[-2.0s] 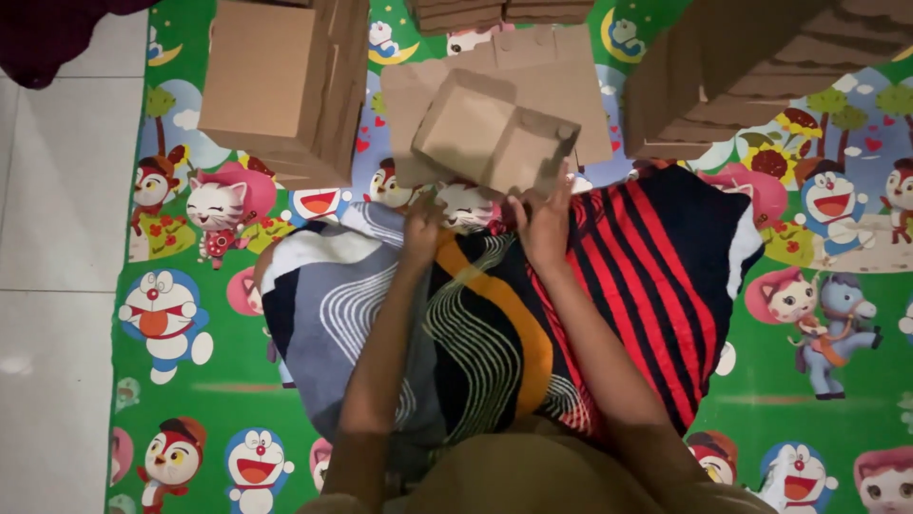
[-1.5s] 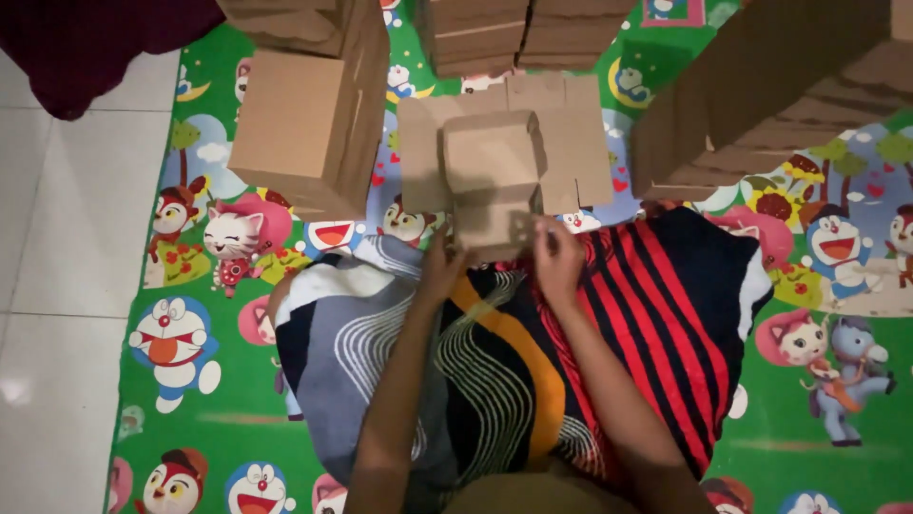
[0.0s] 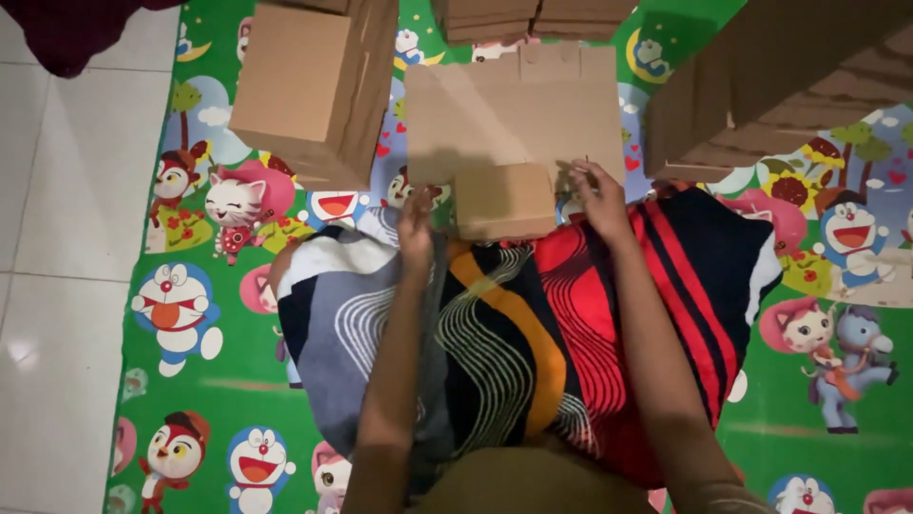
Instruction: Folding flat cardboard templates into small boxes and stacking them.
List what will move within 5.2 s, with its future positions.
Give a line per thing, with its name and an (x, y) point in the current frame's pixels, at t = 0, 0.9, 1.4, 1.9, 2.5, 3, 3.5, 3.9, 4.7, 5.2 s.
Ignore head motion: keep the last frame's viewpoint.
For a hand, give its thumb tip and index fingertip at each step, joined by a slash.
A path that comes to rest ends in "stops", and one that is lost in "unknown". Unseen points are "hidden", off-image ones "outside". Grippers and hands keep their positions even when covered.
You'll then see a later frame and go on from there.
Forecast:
small folded cardboard box: (505, 200) (503, 207) (266, 80) (275, 47) (271, 73) stops
flat cardboard box template: (514, 123) (514, 123) (514, 123) (514, 123) (514, 123) (514, 123) (526, 132) (534, 142) stops
left hand: (427, 211)/(419, 186) (485, 229)/(456, 213) (309, 141)/(212, 165) (255, 94)/(198, 96) (201, 105)/(170, 105) (452, 238)/(428, 218) (469, 248)/(472, 223) (467, 249)/(484, 244) stops
right hand: (580, 186)/(569, 167) (552, 220)/(552, 201) (558, 206)/(560, 182) (573, 201)/(579, 190) (652, 226)/(669, 215) (553, 214)/(547, 176) (554, 183)/(553, 178) (552, 195)/(558, 190) (551, 197)/(556, 187) (560, 181)/(561, 184)

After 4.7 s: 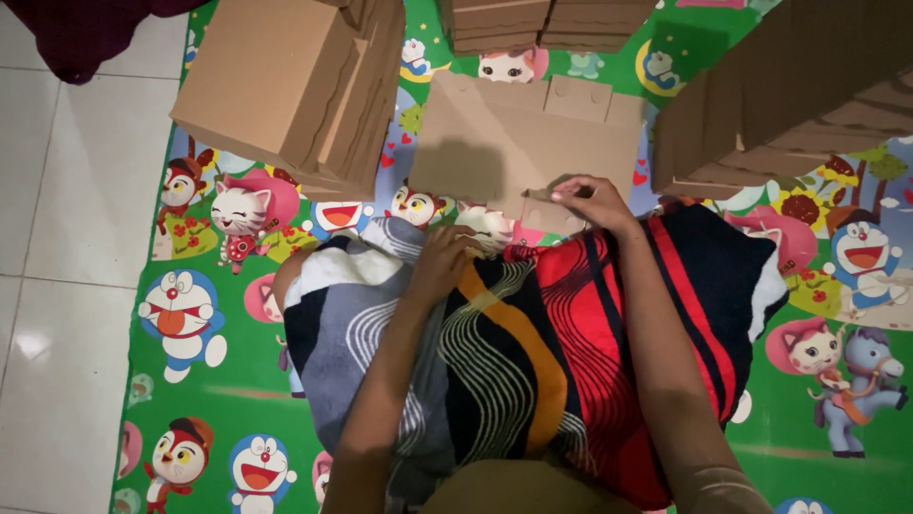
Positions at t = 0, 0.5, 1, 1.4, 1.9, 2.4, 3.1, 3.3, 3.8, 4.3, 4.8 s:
left hand: (464, 252)/(480, 251) (463, 253)/(481, 251) (534, 217)/(541, 188) (531, 235)/(534, 227) (541, 228)/(546, 193) (553, 228)/(542, 200) (564, 235)/(544, 197) (561, 232)/(540, 193) (537, 202)/(532, 201) (532, 227)/(547, 200) (544, 254)/(547, 216)
right hand: (550, 201)/(555, 191) (559, 184)/(560, 187) (555, 188)/(561, 188) (559, 169)/(567, 164) (555, 193)/(555, 180) (612, 242)/(594, 197) (617, 190)/(615, 189) (608, 194)/(610, 194) (616, 193)/(626, 188) (579, 164)/(580, 139) (563, 188)/(568, 145)

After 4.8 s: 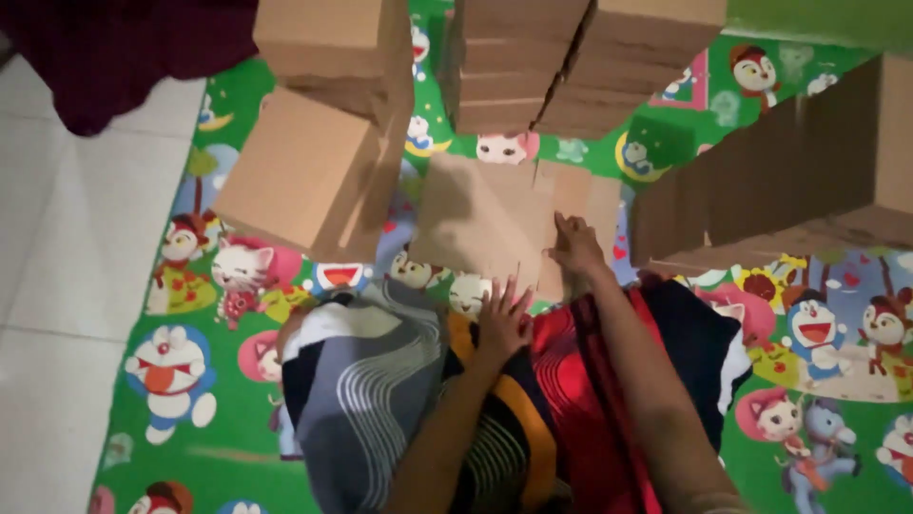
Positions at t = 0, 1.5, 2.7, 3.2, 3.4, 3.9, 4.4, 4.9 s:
flat cardboard box template: (506, 224) (476, 230) (469, 215) (503, 241) (523, 233) (507, 235) stops
left hand: (531, 327)/(535, 291) (489, 303)/(465, 267) (477, 284)/(460, 252) (463, 267)/(445, 253) (459, 263)/(437, 248) (429, 258)/(425, 250) (432, 255)/(432, 236) (435, 238)/(420, 202)
right hand: (548, 258)/(554, 217) (474, 281)/(478, 268) (460, 249)/(464, 232) (523, 277)/(531, 280) (582, 271)/(610, 245) (561, 274)/(590, 247) (551, 274)/(576, 245) (547, 277)/(572, 250)

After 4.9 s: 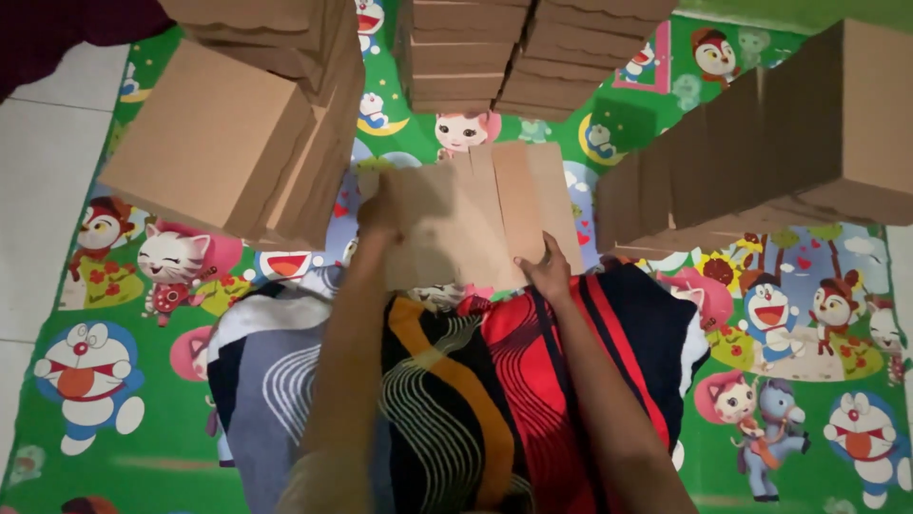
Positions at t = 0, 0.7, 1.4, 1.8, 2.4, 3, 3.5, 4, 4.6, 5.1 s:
flat cardboard box template: (474, 221) (464, 218) (462, 222) (468, 224) (469, 235) (467, 235) (490, 230) (484, 240) (476, 250) (475, 248)
left hand: (401, 221)/(385, 182) (410, 226)/(395, 220) (411, 233)/(395, 220) (411, 254)/(404, 230) (401, 183)/(398, 178) (406, 242)/(400, 236) (481, 230)/(445, 194) (496, 246)/(474, 219) (480, 261)/(481, 231) (481, 263)/(478, 228)
right hand: (515, 259)/(540, 232) (517, 260)/(542, 234) (513, 260)/(534, 233) (515, 260)/(535, 232) (524, 274)/(543, 248) (527, 273)/(545, 248) (523, 273)/(542, 250) (507, 292)/(527, 264) (493, 309)/(501, 262) (491, 304)/(502, 258)

